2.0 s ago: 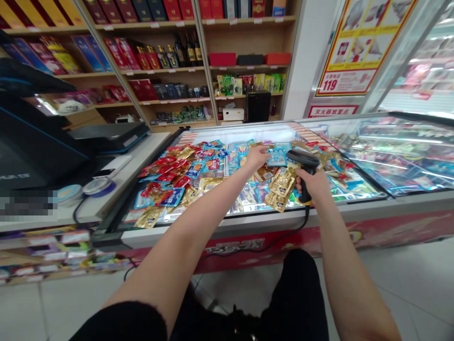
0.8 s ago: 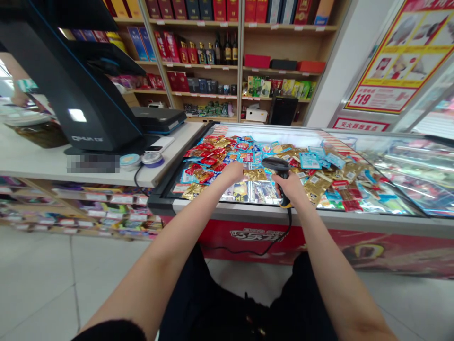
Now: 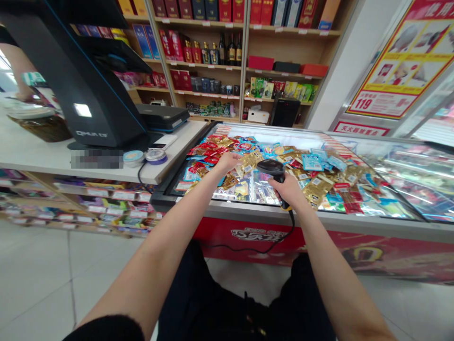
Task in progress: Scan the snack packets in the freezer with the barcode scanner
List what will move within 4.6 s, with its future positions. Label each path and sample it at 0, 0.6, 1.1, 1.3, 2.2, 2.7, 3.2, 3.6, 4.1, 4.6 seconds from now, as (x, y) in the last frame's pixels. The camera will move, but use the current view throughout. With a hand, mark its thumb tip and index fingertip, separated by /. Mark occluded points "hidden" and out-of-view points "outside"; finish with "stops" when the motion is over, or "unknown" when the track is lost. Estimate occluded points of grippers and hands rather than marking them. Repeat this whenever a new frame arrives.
black handheld barcode scanner: (275, 174) (272, 175) (273, 175) (274, 175) (287, 174) (334, 169) (329, 173) (318, 173) (287, 169) (265, 171)
gold snack packet: (249, 159) (250, 156) (250, 158) (252, 158) (258, 160) (296, 160) (291, 154) (291, 154) (291, 154) hidden
left hand: (244, 165)/(245, 162) (248, 158)/(241, 158) (249, 158)/(243, 157) (250, 157)/(245, 157) (258, 159)/(254, 158) (298, 166)/(293, 163) (293, 177)/(294, 174) (286, 175)/(289, 173) (241, 164)/(242, 159) (228, 166)/(227, 161)
right hand: (268, 181)/(274, 183) (267, 184)/(272, 183) (269, 183)/(274, 185) (271, 183)/(275, 185) (281, 181)/(285, 181) (322, 173)/(328, 178) (317, 177)/(324, 181) (308, 177)/(315, 180) (278, 175)/(285, 177) (258, 177)/(265, 178)

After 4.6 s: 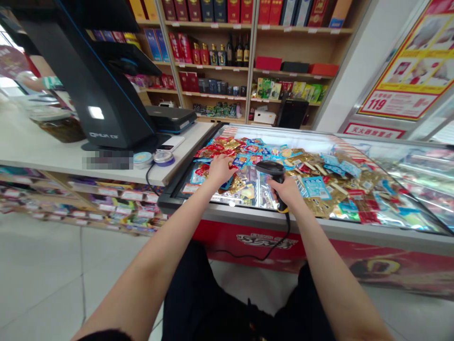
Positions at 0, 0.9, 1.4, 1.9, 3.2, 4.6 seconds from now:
black handheld barcode scanner: (274, 175) (275, 174) (276, 175) (281, 169) (281, 168) (283, 159)
red snack packet with clear window: (231, 168) (243, 176) (243, 167) (251, 155) (254, 158) (257, 151)
left hand: (235, 169)/(234, 164) (245, 178)/(243, 180) (242, 174)/(237, 170) (250, 167)/(244, 166) (250, 165)/(245, 165) (254, 159)/(249, 160)
right hand: (266, 181)/(274, 183) (267, 180)/(275, 182) (267, 181)/(276, 183) (272, 175)/(278, 180) (272, 169)/(278, 175) (274, 161)/(280, 170)

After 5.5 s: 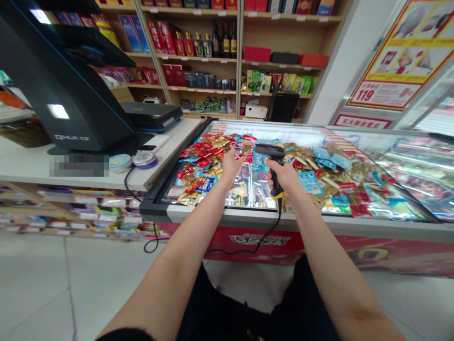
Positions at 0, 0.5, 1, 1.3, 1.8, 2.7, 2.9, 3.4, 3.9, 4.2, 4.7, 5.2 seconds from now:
black handheld barcode scanner: (273, 158) (323, 163) (312, 172) (287, 178) (274, 175) (272, 168) (275, 165) (284, 167) (283, 167) (288, 168) (341, 161) (314, 167)
red snack packet with clear window: (247, 149) (297, 148) (297, 157) (297, 157) (297, 157) (297, 157) (297, 157) hidden hidden hidden hidden hidden
red snack packet with clear window: hidden hidden hidden hidden (209, 183) (242, 157) (248, 154) (256, 159) (259, 160) (262, 162) (310, 156) (294, 163)
left hand: (244, 157)/(239, 158) (294, 156)/(290, 153) (273, 167)/(275, 162) (221, 169)/(219, 162) (219, 183)/(213, 182) (248, 161)/(239, 157) (249, 156)/(243, 151) (256, 156)/(250, 154) (256, 157)/(252, 154) (259, 158)/(254, 157) (305, 146)/(303, 142) (252, 157)/(255, 154)
right hand: (263, 161)/(271, 168) (312, 163)/(318, 169) (301, 173)/(309, 179) (275, 178)/(283, 184) (264, 178)/(270, 184) (260, 172)/(269, 174) (264, 171)/(273, 173) (273, 173)/(280, 178) (273, 174)/(280, 179) (276, 172)/(285, 176) (327, 160)/(335, 167) (304, 167)/(310, 171)

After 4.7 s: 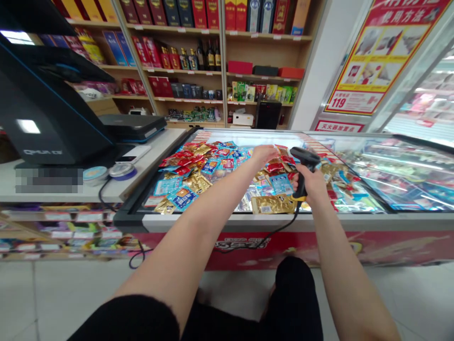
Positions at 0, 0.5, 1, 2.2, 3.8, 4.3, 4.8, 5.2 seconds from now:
black handheld barcode scanner: (304, 164) (282, 170) (258, 180) (248, 179) (304, 154) (304, 157) (250, 147) (246, 150)
red snack packet with clear window: (277, 161) (265, 168) hidden hidden hidden hidden hidden hidden
light blue snack packet: (168, 186) (168, 186) (163, 191) (225, 161) (280, 147) hidden hidden hidden
left hand: (277, 151)/(275, 148) (231, 163)/(233, 161) (170, 193)/(171, 185) (224, 163)/(219, 165) (277, 153)/(271, 150) (253, 159)/(255, 155) (187, 156)/(180, 155) (191, 168)/(178, 163)
right hand: (292, 164)/(301, 169) (273, 171)/(280, 175) (248, 183)/(256, 186) (240, 186)/(249, 185) (298, 151)/(300, 157) (298, 153)/(300, 158) (246, 139)/(250, 149) (241, 146)/(246, 153)

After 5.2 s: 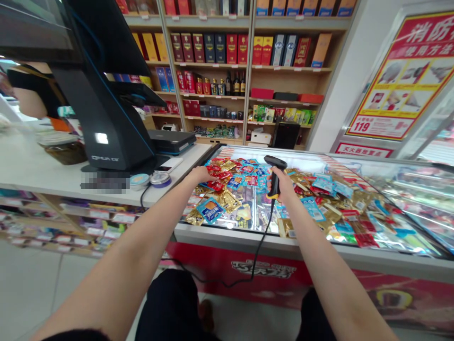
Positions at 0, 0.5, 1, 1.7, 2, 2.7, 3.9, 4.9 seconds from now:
black handheld barcode scanner: (275, 169) (276, 174) (275, 173) (276, 175) (275, 176) (279, 174) (272, 174) (283, 174)
red snack packet with clear window: (211, 180) (212, 176) (249, 181) (253, 183) (248, 176) (263, 178) (252, 171) (260, 170)
left hand: (218, 181)/(207, 176) (215, 175)/(212, 173) (244, 187)/(242, 188) (248, 193)/(250, 189) (248, 181)/(245, 184) (265, 185)/(266, 179) (253, 176)/(252, 177) (259, 175)/(257, 174)
right hand: (271, 165)/(274, 171) (273, 169)/(273, 176) (273, 169)/(274, 177) (273, 171)/(275, 178) (266, 177)/(273, 178) (268, 178)/(278, 177) (264, 178)/(271, 181) (275, 174)/(282, 181)

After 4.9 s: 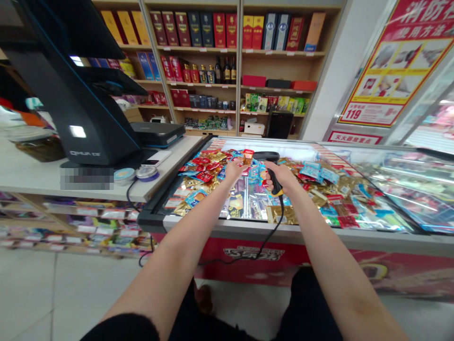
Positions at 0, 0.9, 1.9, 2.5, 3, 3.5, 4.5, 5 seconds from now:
black handheld barcode scanner: (270, 163) (317, 158) (258, 171) (256, 174) (259, 172) (264, 171) stops
red snack packet with clear window: (248, 160) (302, 167) (288, 171) stops
red snack packet with clear window: hidden hidden (202, 164) (201, 165) (226, 171) (227, 171) (241, 168) (241, 168)
left hand: (249, 165)/(246, 164) (297, 166)/(296, 161) (198, 169)/(197, 165) (200, 167)/(200, 170) (232, 170)/(228, 166) (223, 173)/(229, 173) (239, 179)/(230, 180) (241, 178)/(232, 179)
right hand: (262, 163)/(269, 170) (309, 156)/(315, 162) (251, 170)/(256, 175) (248, 173)/(253, 178) (251, 173)/(257, 177) (256, 172)/(261, 174) stops

